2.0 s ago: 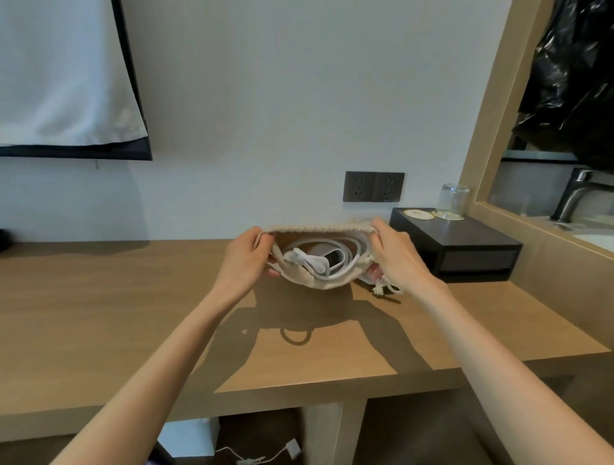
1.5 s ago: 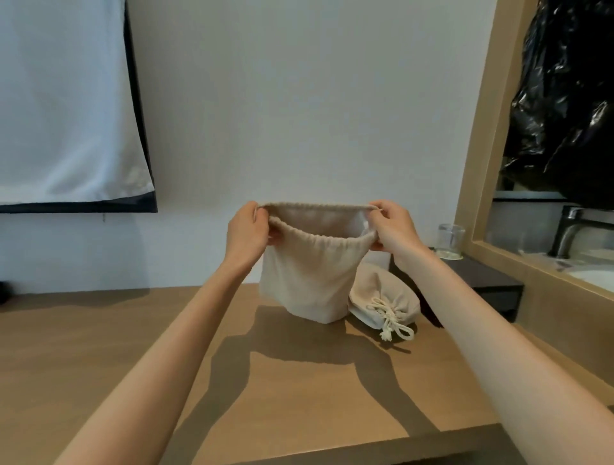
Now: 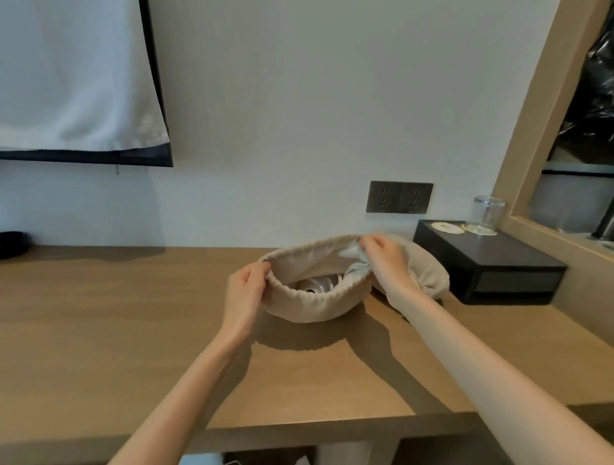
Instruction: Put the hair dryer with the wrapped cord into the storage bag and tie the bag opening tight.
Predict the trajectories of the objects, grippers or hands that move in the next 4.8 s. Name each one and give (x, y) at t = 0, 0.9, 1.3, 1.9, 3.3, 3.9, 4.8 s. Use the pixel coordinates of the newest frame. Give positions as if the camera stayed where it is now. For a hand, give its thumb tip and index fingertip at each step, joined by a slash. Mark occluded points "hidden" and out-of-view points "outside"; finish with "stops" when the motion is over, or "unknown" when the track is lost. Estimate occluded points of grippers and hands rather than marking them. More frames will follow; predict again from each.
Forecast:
beige drawstring bag: (315, 280) (326, 279) (325, 289) (319, 290) (319, 288) (318, 286) (321, 282)
left hand: (266, 266)/(259, 285) (281, 281)/(296, 298) (283, 298)/(277, 309) (270, 325)/(276, 315) (250, 312)/(251, 310) (251, 319)/(251, 313) (375, 319)/(379, 298)
right hand: (362, 240)/(359, 254) (378, 276)/(378, 283) (389, 318)/(390, 310) (290, 343)/(290, 328) (281, 329)/(279, 327) (310, 331)/(309, 312) (386, 303)/(381, 302)

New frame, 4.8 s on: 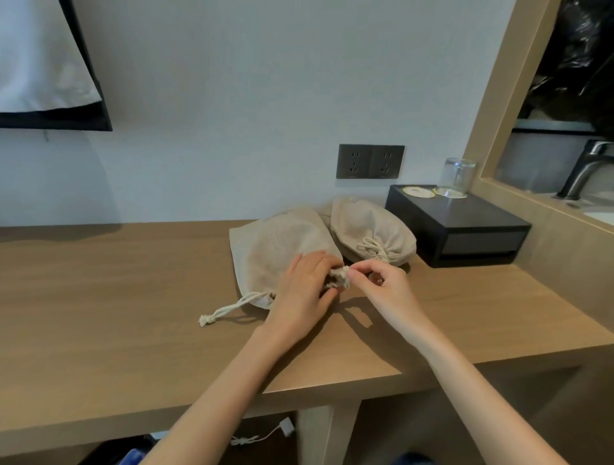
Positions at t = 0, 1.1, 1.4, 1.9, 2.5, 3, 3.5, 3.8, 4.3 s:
left hand: (338, 286)/(342, 265) (346, 274)/(347, 273) (326, 277)/(324, 278) (289, 305)/(279, 252) (244, 287)/(243, 312) (226, 272)/(233, 300) (274, 238)/(293, 248) (224, 225)/(244, 228) (292, 294)/(279, 282)
right hand: (347, 269)/(343, 269) (383, 257)/(376, 254) (427, 252)/(424, 241) (367, 275)/(404, 243) (258, 298)/(257, 294) (300, 293)/(297, 268) (334, 273)/(342, 293) (367, 260)/(375, 275) (336, 255)/(338, 276)

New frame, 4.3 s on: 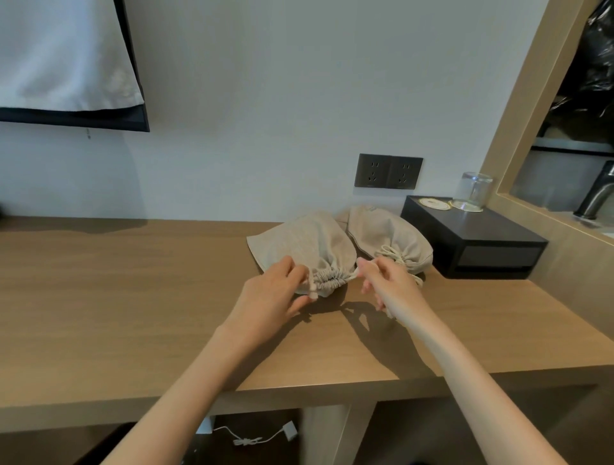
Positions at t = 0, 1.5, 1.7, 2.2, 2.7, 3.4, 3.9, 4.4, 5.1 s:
beige drawstring bag: (307, 249) (303, 253) (301, 254) (302, 254) (310, 245) (300, 256) (300, 240) (305, 233) (310, 231)
left hand: (314, 294)/(302, 282) (282, 277)/(273, 295) (273, 307)/(260, 281) (302, 294)/(306, 282) (283, 227)/(302, 231) (337, 210)/(353, 219) (355, 279)/(364, 273) (344, 239)/(333, 258) (347, 247)/(351, 255)
right hand: (359, 259)/(358, 280) (365, 268)/(368, 283) (364, 276)/(378, 280) (367, 275)/(357, 270) (359, 233)/(342, 235) (326, 262)/(321, 288) (362, 272)/(354, 296) (369, 256)/(352, 258) (366, 272)/(364, 267)

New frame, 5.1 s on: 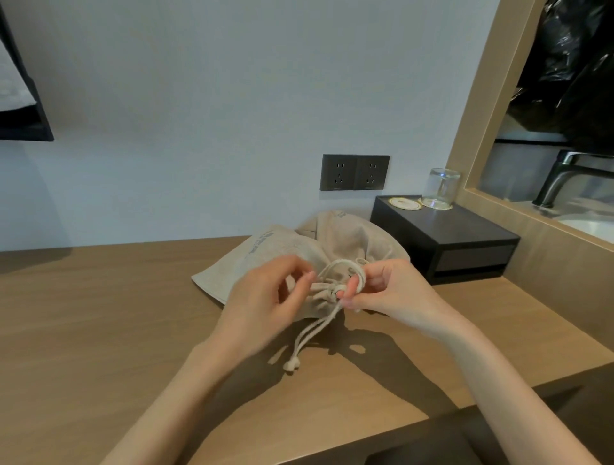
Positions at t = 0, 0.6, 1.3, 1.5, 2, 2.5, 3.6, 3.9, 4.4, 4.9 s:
beige drawstring bag: (271, 259) (260, 266) (261, 263) (263, 265) (262, 268) (262, 269) (274, 265) (270, 266) (262, 271) (263, 271)
left hand: (318, 276)/(323, 284) (314, 281)/(310, 235) (316, 284)/(318, 285) (310, 281)/(316, 254) (315, 306)/(318, 261) (312, 290)/(328, 272) (288, 287)/(297, 293) (299, 271)/(299, 282) (301, 261)/(304, 272) (295, 264)/(295, 281)
right hand: (342, 302)/(340, 297) (327, 283)/(332, 280) (328, 286)/(337, 281) (321, 293)/(329, 285) (319, 300)/(325, 294) (310, 313)/(317, 308) (368, 274)/(354, 275) (353, 300)/(346, 286) (352, 288)/(327, 283) (361, 278)/(353, 292)

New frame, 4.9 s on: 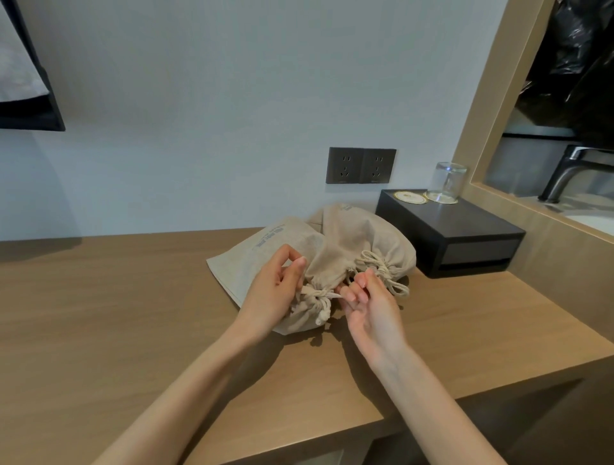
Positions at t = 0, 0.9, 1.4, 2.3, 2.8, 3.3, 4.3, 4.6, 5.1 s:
beige drawstring bag: (272, 261) (274, 259) (282, 252) (282, 253) (281, 256) (285, 264) (281, 268) (280, 264) (285, 269)
left hand: (304, 255)/(304, 271) (309, 283)/(321, 283) (322, 266)/(323, 289) (331, 307)/(335, 274) (323, 302)/(328, 288) (348, 325)/(340, 319) (344, 296)/(346, 296) (315, 272)/(313, 272) (307, 254)/(311, 260)
right hand: (369, 269)/(361, 282) (319, 285)/(312, 314) (365, 259)/(350, 274) (351, 283)/(349, 275) (356, 268)/(348, 256) (355, 279)/(354, 270) (348, 294)/(345, 288) (348, 289)/(345, 269) (349, 267)/(338, 270)

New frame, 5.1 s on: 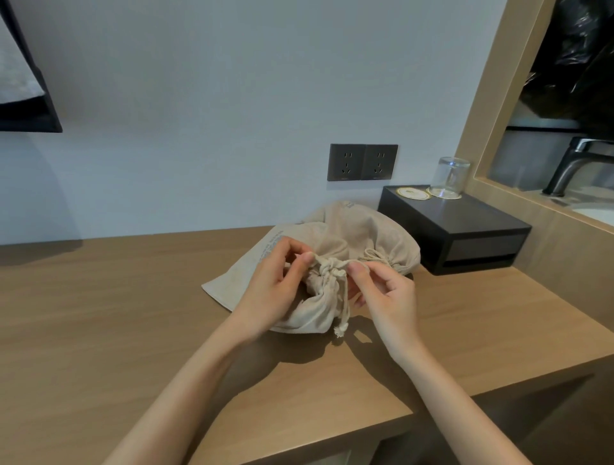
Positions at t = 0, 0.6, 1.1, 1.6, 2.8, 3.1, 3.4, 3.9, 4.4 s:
beige drawstring bag: (288, 268) (289, 267) (290, 271) (290, 267) (295, 283) (295, 287) (295, 291) (272, 271) (275, 269)
left hand: (310, 253)/(314, 259) (319, 273)/(315, 270) (303, 263)/(306, 259) (285, 287)/(295, 289) (301, 249)/(306, 253) (265, 253)/(257, 238) (284, 256)/(262, 239) (250, 229)/(252, 227) (304, 209)/(299, 179)
right hand: (353, 266)/(342, 269) (357, 269)/(347, 274) (355, 270)/(350, 292) (361, 282)/(353, 298) (362, 289)/(360, 277) (315, 231)/(295, 218) (298, 257)/(301, 235) (276, 250)/(284, 219) (367, 212)/(358, 200)

